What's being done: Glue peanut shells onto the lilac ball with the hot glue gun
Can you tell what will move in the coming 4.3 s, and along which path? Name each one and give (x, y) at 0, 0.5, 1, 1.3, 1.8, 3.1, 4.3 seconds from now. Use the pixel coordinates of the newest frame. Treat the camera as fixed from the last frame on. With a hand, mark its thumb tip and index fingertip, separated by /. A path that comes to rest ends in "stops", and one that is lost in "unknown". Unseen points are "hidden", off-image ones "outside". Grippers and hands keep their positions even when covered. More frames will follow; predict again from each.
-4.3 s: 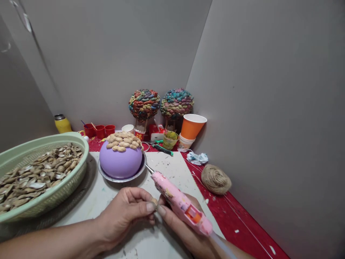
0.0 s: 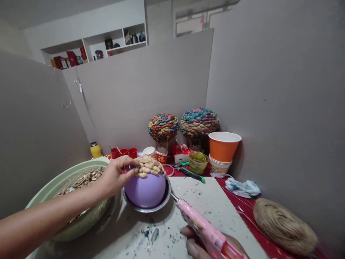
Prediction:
pink hot glue gun: hidden hidden (229, 240) (220, 251) (213, 256) outside (217, 255)
peanut shell: (138, 168) (141, 171) (171, 239) (186, 257) outside outside (174, 251)
left hand: (137, 169)/(140, 170) (140, 174)/(141, 173) (169, 240)/(169, 239) (185, 258)/outside outside outside (172, 250)/(174, 245)

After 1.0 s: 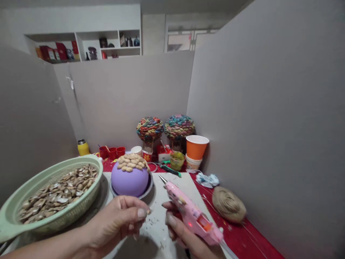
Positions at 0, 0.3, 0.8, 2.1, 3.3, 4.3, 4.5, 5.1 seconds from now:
pink hot glue gun: (190, 211) (182, 217) (178, 223) (168, 235) (181, 224) (171, 223) (171, 219) (174, 217)
peanut shell: (149, 212) (159, 225) (157, 239) (156, 248) (151, 226) (153, 231) (154, 231) (157, 226)
left hand: (147, 211)/(148, 213) (158, 225)/(159, 229) (156, 237)/(156, 238) (156, 250)/(156, 254) (150, 225)/(152, 222) (151, 228)/(149, 227) (154, 229)/(151, 229) (155, 228)/(154, 225)
right hand: (171, 213)/(165, 207) (161, 225)/(160, 224) (158, 232)/(160, 232) (162, 249)/(173, 254) (166, 219)/(170, 227) (154, 231)/(160, 232) (156, 228)/(160, 228) (159, 224)/(162, 222)

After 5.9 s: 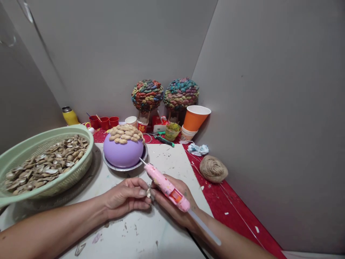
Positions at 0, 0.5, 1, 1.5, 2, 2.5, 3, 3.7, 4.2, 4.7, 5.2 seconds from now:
pink hot glue gun: (165, 187) (167, 190) (179, 191) (167, 205) (166, 209) (165, 211) (166, 211) (165, 210) (165, 207) (165, 207) (167, 209)
peanut shell: (149, 193) (148, 194) (141, 189) (131, 185) (130, 185) (130, 186) (130, 186) (130, 187) (130, 185) stops
left hand: (147, 194)/(147, 191) (146, 196)/(145, 193) (140, 192)/(137, 188) (131, 188)/(129, 184) (130, 186)/(129, 183) stops
right hand: (152, 192)/(156, 193) (151, 193)/(155, 194) (163, 194)/(170, 200) (155, 212)/(164, 207) (150, 214)/(164, 213) (149, 213)/(166, 213) (149, 213)/(165, 212) (150, 211)/(167, 213) (152, 206)/(166, 209) (151, 206)/(166, 209) (151, 209)/(167, 210)

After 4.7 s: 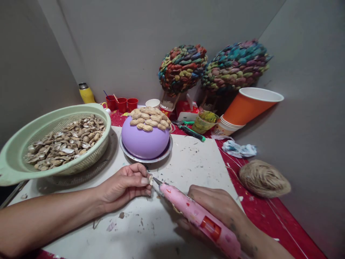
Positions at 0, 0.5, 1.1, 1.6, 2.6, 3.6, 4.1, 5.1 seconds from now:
pink hot glue gun: (197, 217) (197, 219) (198, 220) (198, 221) (198, 224) (198, 222) (198, 223) (197, 225)
right hand: (180, 214)/(195, 217) (175, 213)/(195, 218) (175, 215)/(194, 218) (177, 215)/(198, 222) (173, 219)/(194, 223) (174, 215)/(196, 222) (175, 216)/(196, 221) (173, 222)/(197, 225)

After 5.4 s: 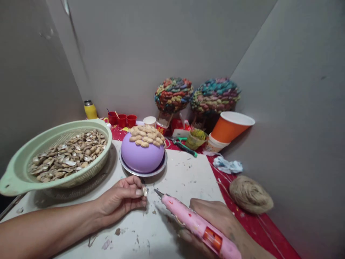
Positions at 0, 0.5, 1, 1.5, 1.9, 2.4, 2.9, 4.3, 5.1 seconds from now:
pink hot glue gun: (198, 225) (189, 197) (183, 188) stops
peanut shell: (145, 191) (121, 193) (125, 131) (122, 140) hidden hidden hidden hidden hidden
left hand: (145, 193)/(141, 188) (119, 198)/(116, 186) (125, 135)/(123, 133) (121, 145)/(119, 144) (131, 148)/(132, 150) (130, 150)/(134, 149) (131, 148)/(137, 148) (129, 141)/(132, 130) (134, 145)/(135, 132)
right hand: (180, 223)/(195, 229) (195, 206)/(198, 206) (165, 143)/(162, 128) (145, 128)/(143, 120) (148, 131)/(146, 123) (149, 131)/(146, 125) (149, 132)/(146, 125) (153, 129)/(152, 120) (139, 149)/(136, 152)

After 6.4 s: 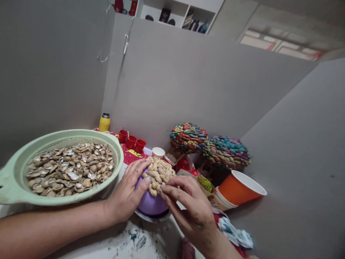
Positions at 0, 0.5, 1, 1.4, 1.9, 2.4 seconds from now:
right hand: (168, 192)/(162, 190) (179, 191)/(175, 183) (174, 179)/(171, 165) (172, 180)/(169, 165) stops

